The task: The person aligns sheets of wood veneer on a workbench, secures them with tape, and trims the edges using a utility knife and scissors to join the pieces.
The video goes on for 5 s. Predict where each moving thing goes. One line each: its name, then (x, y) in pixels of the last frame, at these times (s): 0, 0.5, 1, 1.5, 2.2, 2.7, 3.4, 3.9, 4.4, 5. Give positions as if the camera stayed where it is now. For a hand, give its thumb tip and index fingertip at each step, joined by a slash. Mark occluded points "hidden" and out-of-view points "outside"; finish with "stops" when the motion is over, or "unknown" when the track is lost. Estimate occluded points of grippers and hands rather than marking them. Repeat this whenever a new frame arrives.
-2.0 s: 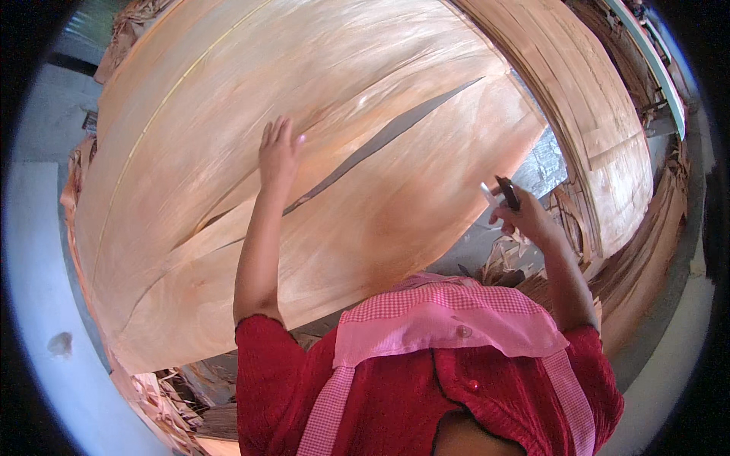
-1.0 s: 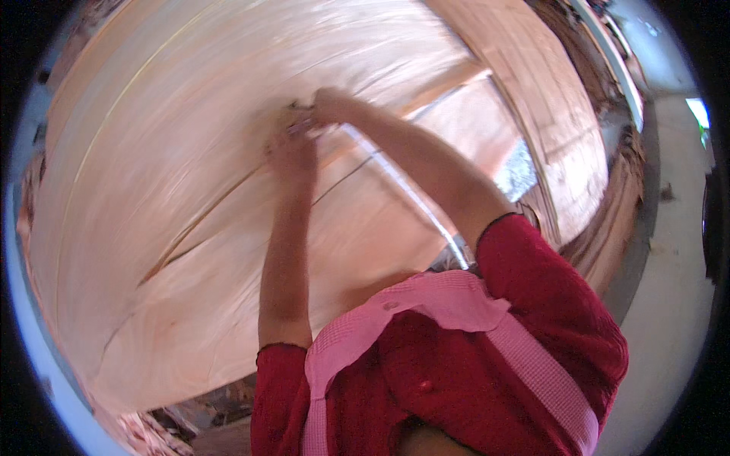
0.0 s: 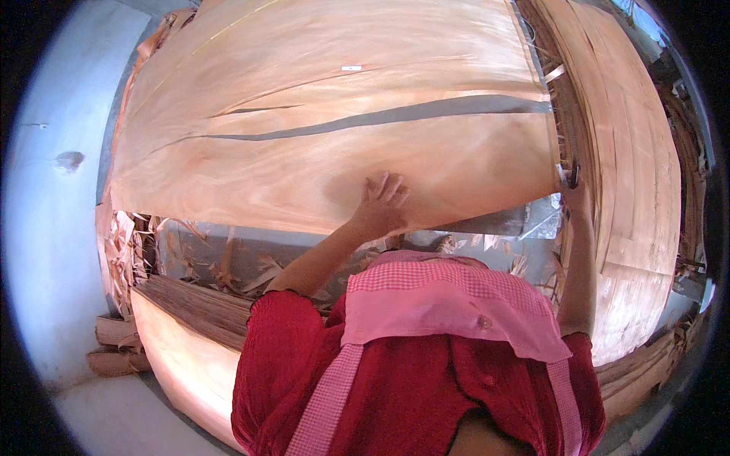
black utility knife: (574, 176) (579, 155) (569, 158) (567, 173) (557, 177) (586, 219) (605, 67) (529, 39) (464, 4) (469, 5)
large split wood veneer sheet: (336, 103) (351, 111) (352, 102) (341, 84) (338, 90) (322, 99) (349, 78) (373, 87) (396, 86) (387, 96)
long white tape strip: (561, 182) (558, 212) (554, 209) (533, 211) (532, 213) (573, 154) (604, 95) (523, 47) stops
left hand: (403, 220)/(405, 188) (367, 195)/(362, 172) (383, 192)/(373, 160) (435, 188)/(428, 183) (432, 186)/(426, 183) (459, 195)/(435, 175) (526, 120)/(502, 105) (510, 122)/(499, 108) (525, 146)/(515, 141) (510, 260)/(511, 279)
right hand: (559, 179)/(563, 176) (565, 160)/(572, 153) (550, 168)/(558, 164) (555, 150)/(549, 158) (535, 169)/(540, 170) (573, 221)/(570, 213) (590, 64)/(588, 65) (509, 38)/(512, 43) (470, 13)/(460, 7) (502, 49)/(489, 39)

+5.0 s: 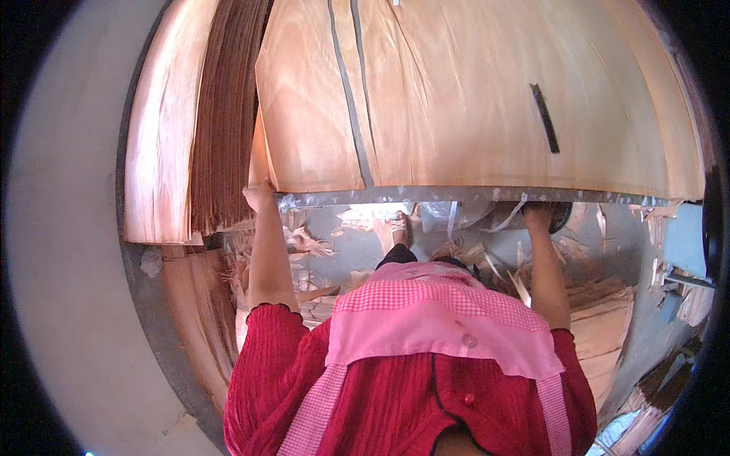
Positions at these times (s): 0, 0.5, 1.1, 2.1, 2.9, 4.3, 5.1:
large split wood veneer sheet: (456, 80) (431, 75) (345, 54) (383, 64) (380, 69) (443, 60) (422, 30)
left hand: (261, 176)/(250, 182) (270, 179)/(248, 174) (280, 187)/(275, 179) (284, 95)/(289, 79) (293, 107)/(291, 87) (335, 82)/(336, 65) (378, 15)/(373, 3)
right hand: (524, 200)/(535, 183) (581, 218)/(581, 213) (271, 131)/(272, 103) (270, 109)/(281, 87) (281, 147)/(287, 122) (544, 218)/(554, 217) (616, 196)/(615, 186)

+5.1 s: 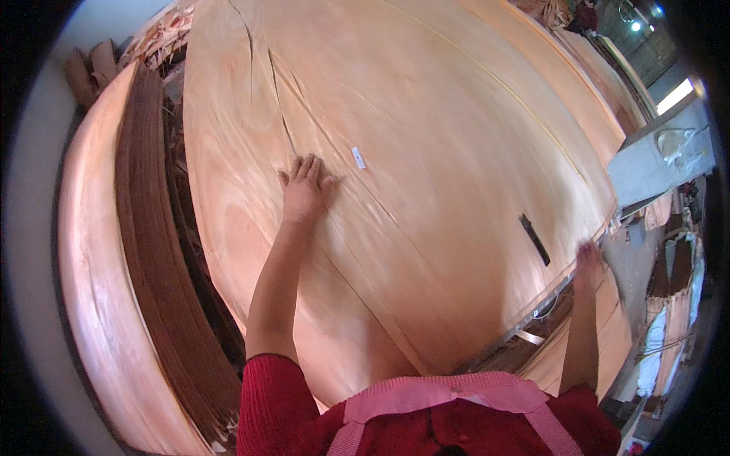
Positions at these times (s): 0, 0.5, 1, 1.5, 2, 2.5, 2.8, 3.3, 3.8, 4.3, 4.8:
black utility knife: (535, 239) (535, 239) (535, 239) (535, 239) (535, 239) (526, 228) (555, 289) (527, 319) (561, 311) (409, 342) (408, 345)
large split wood veneer sheet: (382, 177) (342, 163) (349, 169) (351, 179) (399, 208) (458, 265) (500, 276) (497, 303) (470, 321) stops
long white tape strip: hidden hidden hidden hidden hidden (527, 326) (527, 326) (519, 320) (547, 332) (471, 354) (466, 355)
left hand: (334, 178)/(320, 158) (349, 177)/(329, 155) (347, 175)/(327, 154) (330, 173)/(320, 160) (321, 169)/(317, 156) (434, 324)/(440, 298) (427, 353)/(435, 336) (414, 385)/(403, 372) (423, 383)/(407, 371) (430, 383)/(405, 372) (430, 380)/(408, 367)
right hand: (592, 254)/(588, 245) (291, 95)/(296, 72) (297, 116)/(301, 88) (335, 160)/(343, 116) (487, 230)/(492, 205) (531, 235)/(531, 226) (542, 297)/(544, 288) (522, 302)/(519, 303) (542, 320)/(540, 320) (417, 353)/(426, 349) (419, 354)/(422, 350)

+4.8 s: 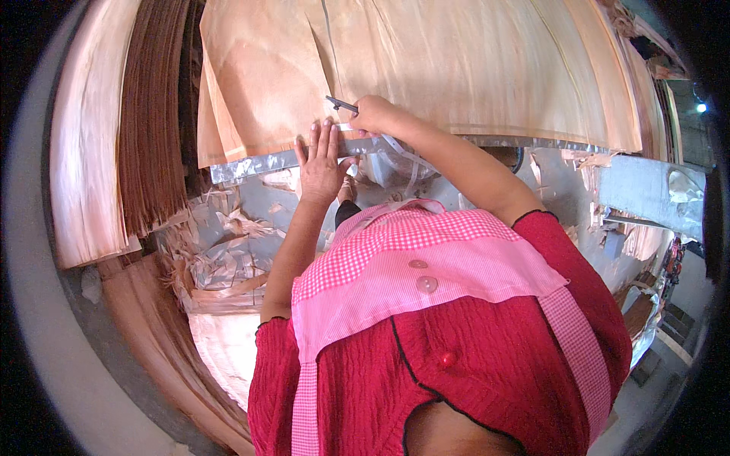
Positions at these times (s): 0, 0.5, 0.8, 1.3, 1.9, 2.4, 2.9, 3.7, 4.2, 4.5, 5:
black utility knife: (343, 106) (343, 105) (382, 134) (441, 301) (274, 332) (137, 62) (315, 26) (308, 54) (314, 49) (310, 45) (260, 202)
large split wood veneer sheet: (399, 63) (399, 63) (399, 63) (399, 63) (399, 63) (399, 63) outside outside stops
long white tape strip: (401, 150) (385, 147) (370, 150) (427, 252) (259, 316) (149, 65) (330, 19) (255, 116) (256, 120) (248, 135) (232, 158)
left hand: (354, 159)/(335, 126) (359, 157)/(345, 125) (356, 159)/(346, 124) (271, 99)/(278, 66) (275, 87)/(285, 58) (290, 35)/(315, 20) (302, 39)/(325, 32) (332, 31)/(348, 32) (319, 42)/(335, 42) (302, 48)/(316, 50) (289, 58)/(315, 54)
right hand: (352, 125)/(356, 126) (348, 127)/(355, 132) (375, 149)/(382, 152) (443, 280)/(439, 283) (274, 315)/(287, 314) (137, 69)/(153, 71) (326, 27)/(318, 33) (311, 56)/(297, 60) (308, 57)/(294, 61) (306, 52)/(293, 61) (278, 180)/(288, 180)

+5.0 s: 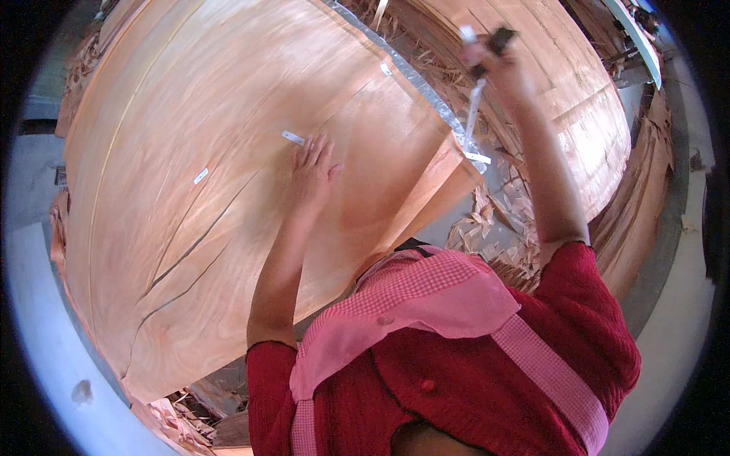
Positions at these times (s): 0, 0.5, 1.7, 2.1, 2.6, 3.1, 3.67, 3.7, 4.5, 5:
black utility knife: (490, 54) (620, 86) (365, 79) (367, 79) (381, 69) (383, 70) (381, 69) (380, 69) (380, 68) (363, 95)
long white tape strip: (474, 103) (584, 96) (371, 107) (372, 105) (374, 98) (371, 97) (370, 97) (369, 97) (368, 96) (423, 104)
left hand: (341, 166)/(327, 143) (359, 140)/(344, 114) (282, 143)/(278, 138) (286, 152)/(280, 140) (285, 167)/(271, 144) (286, 165)/(276, 146) (288, 161)/(283, 135) (287, 162)/(282, 135) (287, 156)/(281, 134) (354, 119)/(336, 96)
right hand: (468, 49)/(463, 52) (607, 69)/(601, 66) (345, 75)/(343, 84) (349, 71)/(346, 79) (369, 56)/(358, 59) (375, 55)/(359, 59) (372, 56)/(360, 60) (371, 56)/(359, 60) (372, 57)/(361, 62) (351, 101)/(356, 108)

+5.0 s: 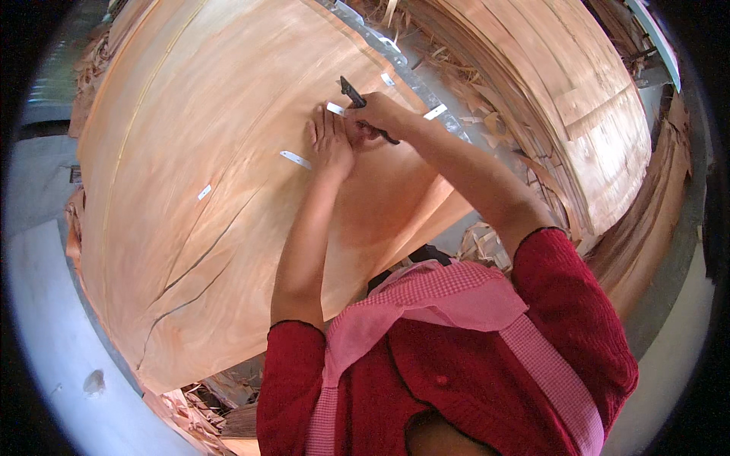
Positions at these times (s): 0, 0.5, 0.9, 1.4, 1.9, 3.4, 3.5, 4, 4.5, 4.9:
black utility knife: (363, 106) (356, 99) (557, 38) (292, 301) (230, 232) (265, 247) (267, 247) (261, 243) (271, 265) (222, 328)
large split wood veneer sheet: (245, 188) (245, 188) (245, 188) (232, 231) (210, 264) (210, 264) (210, 264) (210, 264) (210, 264) (191, 282)
long white tape strip: (428, 114) (398, 134) (495, 71) (280, 303) (278, 293) (291, 285) (292, 285) (297, 293) (281, 308) (221, 334)
left hand: (355, 132)/(334, 108) (359, 132)/(347, 114) (270, 218)/(248, 201) (219, 248)/(206, 236) (215, 245)/(208, 233) (243, 273)/(223, 253) (243, 272)/(224, 252) (244, 271)/(240, 254) (217, 300)/(201, 287) (188, 299)/(172, 288)
right hand: (350, 113)/(356, 121) (368, 111)/(379, 108) (539, 22)/(531, 14) (280, 306)/(292, 304) (223, 238)/(230, 245) (255, 256)/(262, 258) (257, 255)/(263, 258) (261, 255)/(268, 256) (255, 265)/(260, 262) (225, 336)/(228, 335)

